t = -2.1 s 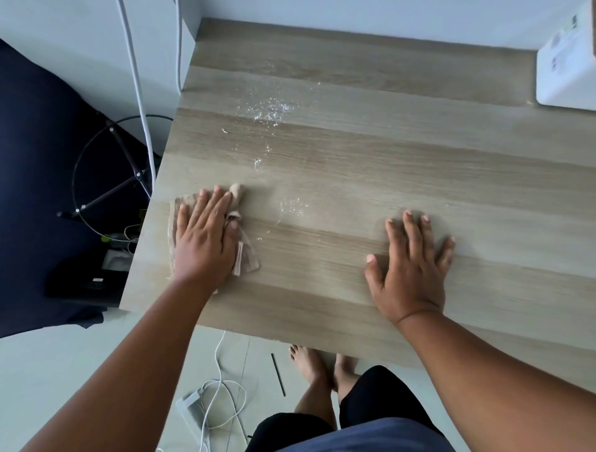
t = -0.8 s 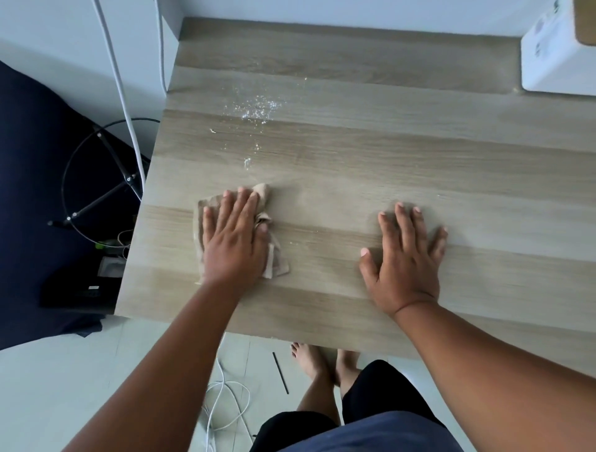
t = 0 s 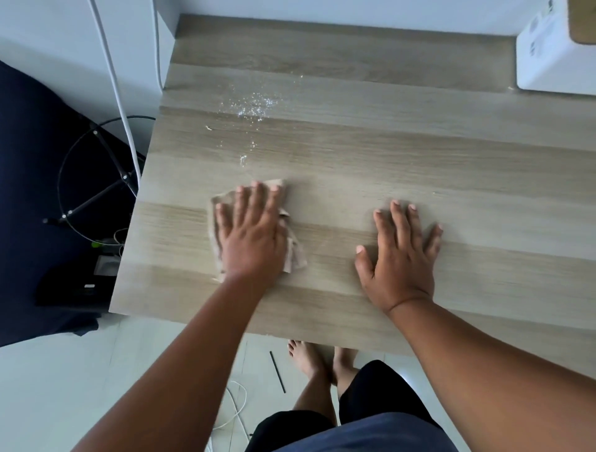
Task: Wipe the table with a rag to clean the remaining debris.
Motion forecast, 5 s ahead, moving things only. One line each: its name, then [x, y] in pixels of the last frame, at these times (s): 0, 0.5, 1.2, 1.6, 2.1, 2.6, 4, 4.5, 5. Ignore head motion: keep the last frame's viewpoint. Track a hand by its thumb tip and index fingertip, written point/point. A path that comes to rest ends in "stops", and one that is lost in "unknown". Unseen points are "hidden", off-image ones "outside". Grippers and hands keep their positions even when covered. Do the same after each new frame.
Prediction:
beige folded rag: [253, 229] [217, 274] [206, 274] [284, 271] [165, 251] [290, 220] [322, 208] [316, 193] [313, 202]
left hand: [279, 223]/[274, 186] [243, 266]/[247, 238] [230, 266]/[227, 233] [312, 269]/[315, 236] [183, 237]/[165, 214] [319, 208]/[298, 176] [213, 209]/[181, 185] stops
right hand: [363, 248]/[382, 213] [362, 248]/[381, 212] [362, 248]/[382, 212] [364, 248]/[383, 212] [363, 247]/[382, 213] [363, 248]/[382, 213] [285, 208]/[304, 179] [291, 187]/[293, 155] [280, 201]/[292, 167]

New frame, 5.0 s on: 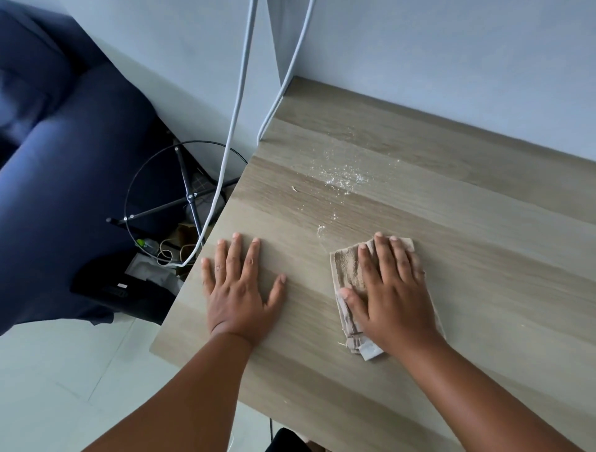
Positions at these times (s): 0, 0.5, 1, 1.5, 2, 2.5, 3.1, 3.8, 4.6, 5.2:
beige folded rag: [384, 295] [344, 272] [320, 227] [354, 271] [284, 218] [281, 194] [273, 197] [298, 239] [412, 240] [429, 216]
right hand: [349, 284]/[368, 250] [321, 262]/[319, 237] [298, 213]/[308, 190] [329, 264]/[324, 237] [260, 221]/[252, 199] [256, 193]/[254, 166] [248, 197]/[242, 173] [275, 239]/[262, 214] [390, 225]/[397, 202] [408, 202]/[416, 180]

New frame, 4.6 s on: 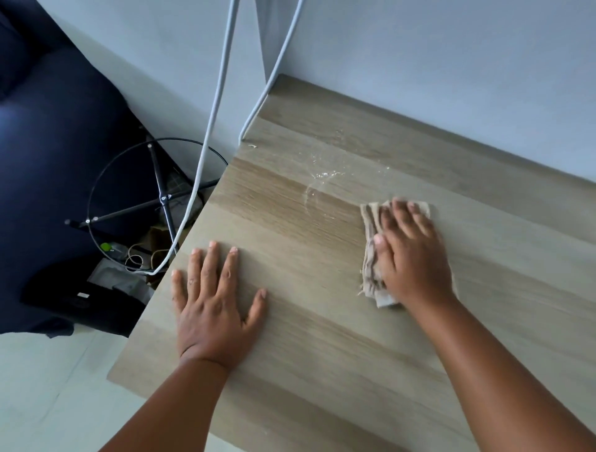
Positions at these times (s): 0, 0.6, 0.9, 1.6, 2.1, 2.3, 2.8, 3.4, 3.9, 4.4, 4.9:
beige folded rag: [403, 252] [420, 226] [385, 230] [398, 219] [399, 159] [403, 203] [368, 233] [341, 251] [322, 260] [319, 236] [313, 211]
right hand: [382, 236]/[387, 211] [399, 211]/[406, 189] [364, 216]/[370, 189] [377, 212]/[382, 183] [381, 149]/[390, 128] [388, 195]/[387, 169] [344, 229]/[346, 196] [313, 242]/[316, 213] [294, 252]/[294, 223] [289, 231]/[292, 201] [284, 204]/[292, 175]

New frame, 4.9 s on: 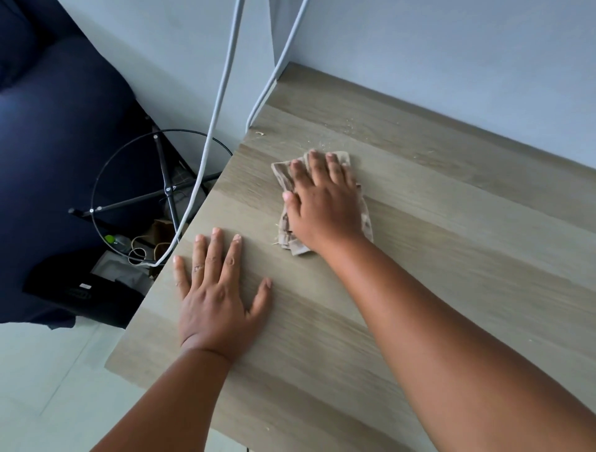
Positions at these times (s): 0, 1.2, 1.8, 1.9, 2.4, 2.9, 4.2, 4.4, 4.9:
beige folded rag: [321, 201] [300, 180] [272, 190] [271, 204] [297, 179] [352, 194] [459, 214] [429, 218] [482, 222]
left hand: [265, 278]/[234, 237] [265, 280]/[234, 239] [264, 279]/[233, 239] [264, 279]/[232, 241] [265, 278]/[232, 237] [265, 279]/[232, 237] [268, 282]/[236, 239] [274, 281]/[237, 240] [321, 241]/[279, 202]
right hand: [291, 193]/[300, 163] [268, 170]/[276, 143] [245, 179]/[249, 153] [242, 205]/[239, 176] [274, 171]/[280, 145] [328, 182]/[335, 157] [443, 199]/[458, 178] [405, 205]/[415, 178] [460, 207]/[468, 180]

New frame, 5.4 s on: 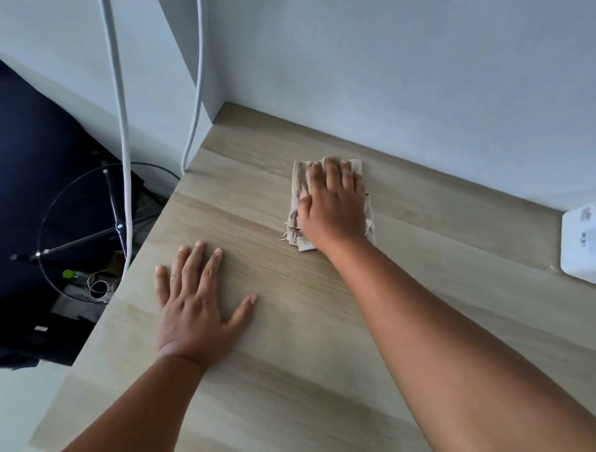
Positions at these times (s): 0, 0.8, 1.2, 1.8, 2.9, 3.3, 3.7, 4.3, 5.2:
beige folded rag: [329, 205] [282, 189] [320, 180] [275, 182] [242, 160] [299, 167] [340, 211] [223, 179] [362, 202]
right hand: [307, 197]/[318, 167] [263, 200]/[269, 163] [297, 181]/[316, 155] [257, 192]/[272, 161] [223, 168]/[231, 141] [275, 166]/[298, 142] [318, 212]/[324, 182] [205, 185]/[206, 158] [343, 202]/[358, 176]

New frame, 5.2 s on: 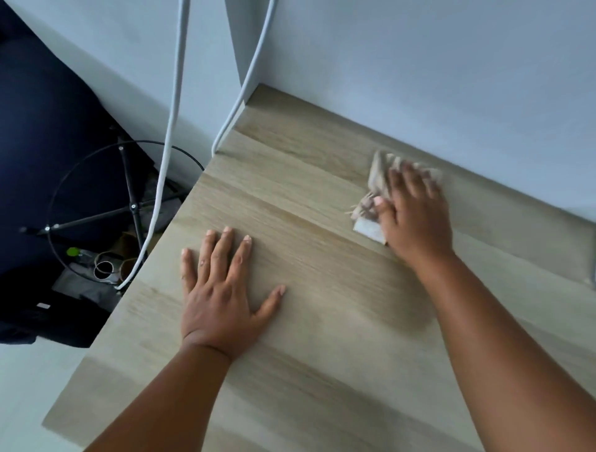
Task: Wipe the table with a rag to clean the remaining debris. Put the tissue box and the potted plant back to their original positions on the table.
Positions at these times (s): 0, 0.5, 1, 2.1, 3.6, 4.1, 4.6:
beige folded rag: [399, 200] [421, 267] [398, 261] [390, 411] outside outside outside
left hand: [280, 283]/[242, 238] [280, 284]/[242, 237] [281, 285]/[243, 239] [288, 293]/[247, 242] outside outside outside
right hand: [380, 198]/[395, 172] [401, 271]/[409, 236] [373, 264]/[388, 229] [362, 409]/[386, 358] outside outside outside

